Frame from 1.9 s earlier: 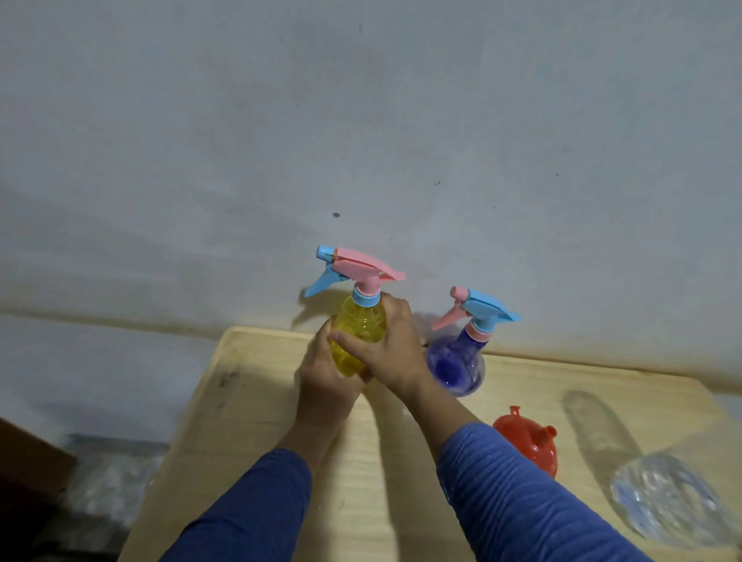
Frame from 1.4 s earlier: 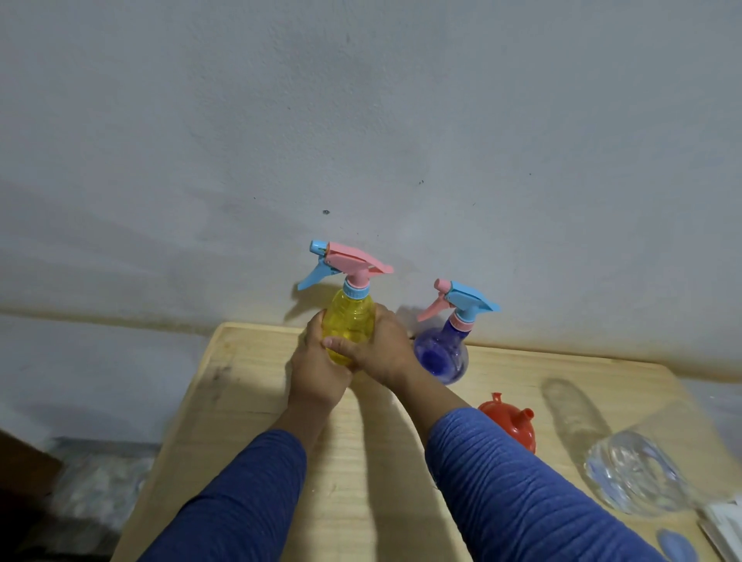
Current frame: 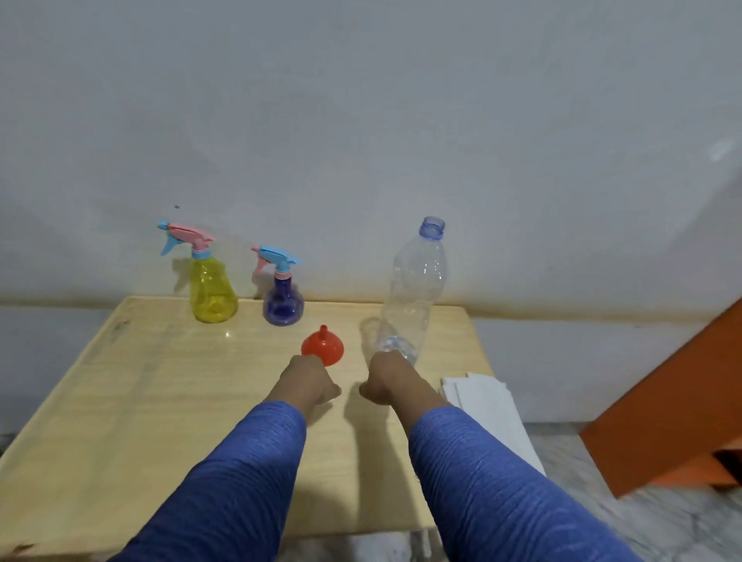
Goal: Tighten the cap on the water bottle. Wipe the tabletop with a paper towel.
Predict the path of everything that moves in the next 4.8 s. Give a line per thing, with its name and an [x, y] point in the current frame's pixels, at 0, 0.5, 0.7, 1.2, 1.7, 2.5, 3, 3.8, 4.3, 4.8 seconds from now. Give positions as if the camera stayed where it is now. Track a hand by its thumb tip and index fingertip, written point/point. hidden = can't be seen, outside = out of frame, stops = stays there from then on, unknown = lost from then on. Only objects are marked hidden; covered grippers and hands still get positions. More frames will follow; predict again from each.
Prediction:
clear plastic water bottle: [413, 294] [413, 294] [413, 294] [413, 299] [412, 299] [415, 298] [415, 298] [416, 297] [408, 288] [394, 247]
blue bottle cap: [415, 400] [415, 400] [415, 399] [450, 338] [434, 222] [427, 225] [427, 229] [400, 182] stops
red funnel: [322, 345] [322, 345] [322, 345] [322, 345] [322, 345] [322, 345] [322, 345] [322, 345] [330, 346] [337, 312]
left hand: [337, 386]/[310, 374] [389, 402]/[350, 363] [411, 359]/[357, 311] [439, 307]/[389, 258] [431, 309]/[391, 259] [430, 307]/[388, 256] [431, 309]/[388, 257] [409, 343]/[359, 285] [329, 332]/[317, 320] [335, 297]/[331, 292]
right hand: [367, 379]/[376, 374] [412, 402]/[420, 379] [409, 404]/[416, 384] [448, 334]/[454, 317] [440, 231]/[441, 204] [423, 223]/[427, 217] [414, 228]/[440, 230] [394, 314]/[432, 275] [378, 306]/[416, 278] [366, 263]/[400, 243]

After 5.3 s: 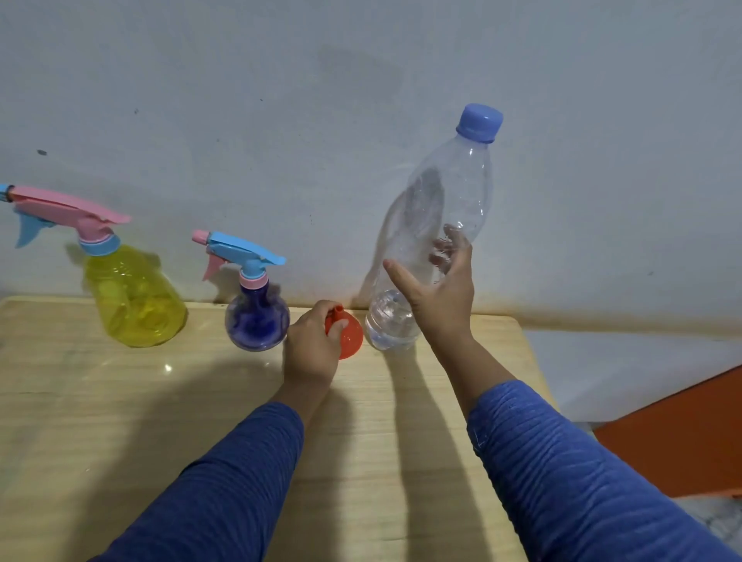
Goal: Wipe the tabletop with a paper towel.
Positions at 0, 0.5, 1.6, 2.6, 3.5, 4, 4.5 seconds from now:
clear plastic water bottle: [432, 229] [425, 245] stops
white paper towel: outside outside outside outside [414, 441] [325, 394] [326, 395]
left hand: [342, 317]/[334, 302] [336, 345]/[314, 326] [518, 556]/[489, 532] outside [354, 382]/[358, 370] [289, 430]/[291, 429] [320, 399]/[313, 371]
right hand: [386, 260]/[441, 225] [416, 363]/[443, 326] outside outside [467, 407]/[457, 401] [400, 414]/[384, 404] [345, 395]/[366, 360]

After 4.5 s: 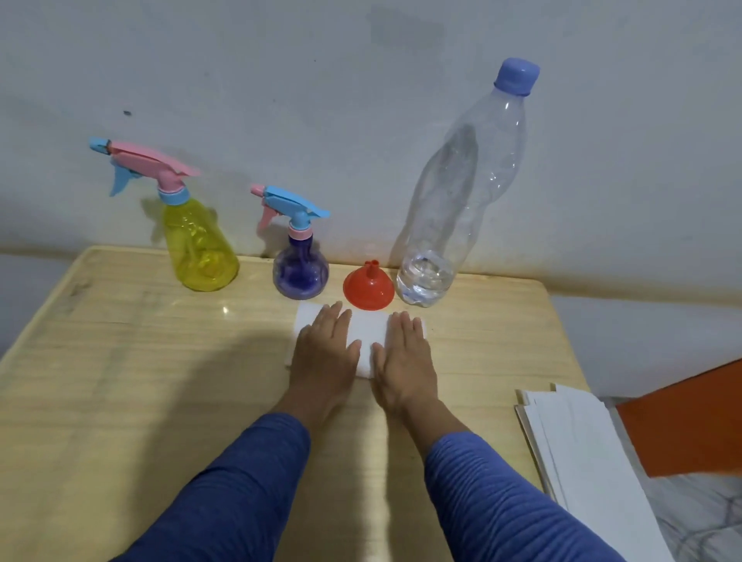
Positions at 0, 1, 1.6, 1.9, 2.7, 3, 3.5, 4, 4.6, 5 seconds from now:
white paper towel: [362, 336] [167, 332] [108, 365] [165, 384] [406, 447] [315, 469] outside outside outside outside
left hand: [356, 342]/[349, 319] [157, 340]/[149, 301] [108, 380]/[99, 337] [155, 424]/[157, 395] [379, 459]/[384, 412] [305, 485]/[310, 432] outside/[34, 524] outside/[73, 549] outside/[367, 537] outside/[417, 532]
right hand: [378, 339]/[397, 311] [188, 340]/[220, 308] [140, 380]/[162, 339] [186, 401]/[207, 357] [423, 470]/[441, 427] [315, 492]/[338, 441] outside/[70, 514] outside outside/[384, 552] outside/[427, 555]

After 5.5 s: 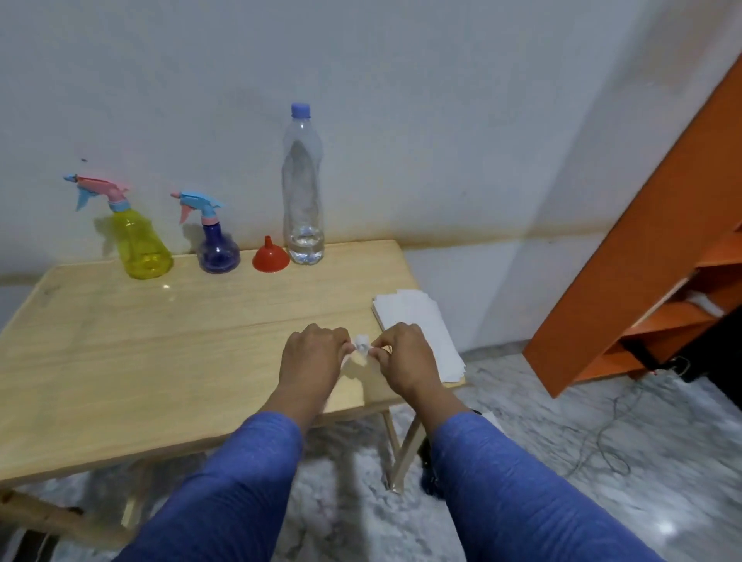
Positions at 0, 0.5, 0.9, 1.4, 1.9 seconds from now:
white paper towel: [362, 344] [558, 306] [575, 356] [505, 408] [508, 412]
left hand: [353, 338]/[345, 341] [553, 298]/[540, 300] [565, 354]/[564, 358] [499, 402]/[496, 402] [499, 394]/[493, 396]
right hand: [372, 345]/[372, 348] [568, 308]/[562, 314] [588, 359]/[583, 364] [515, 415]/[512, 416] [525, 409]/[524, 407]

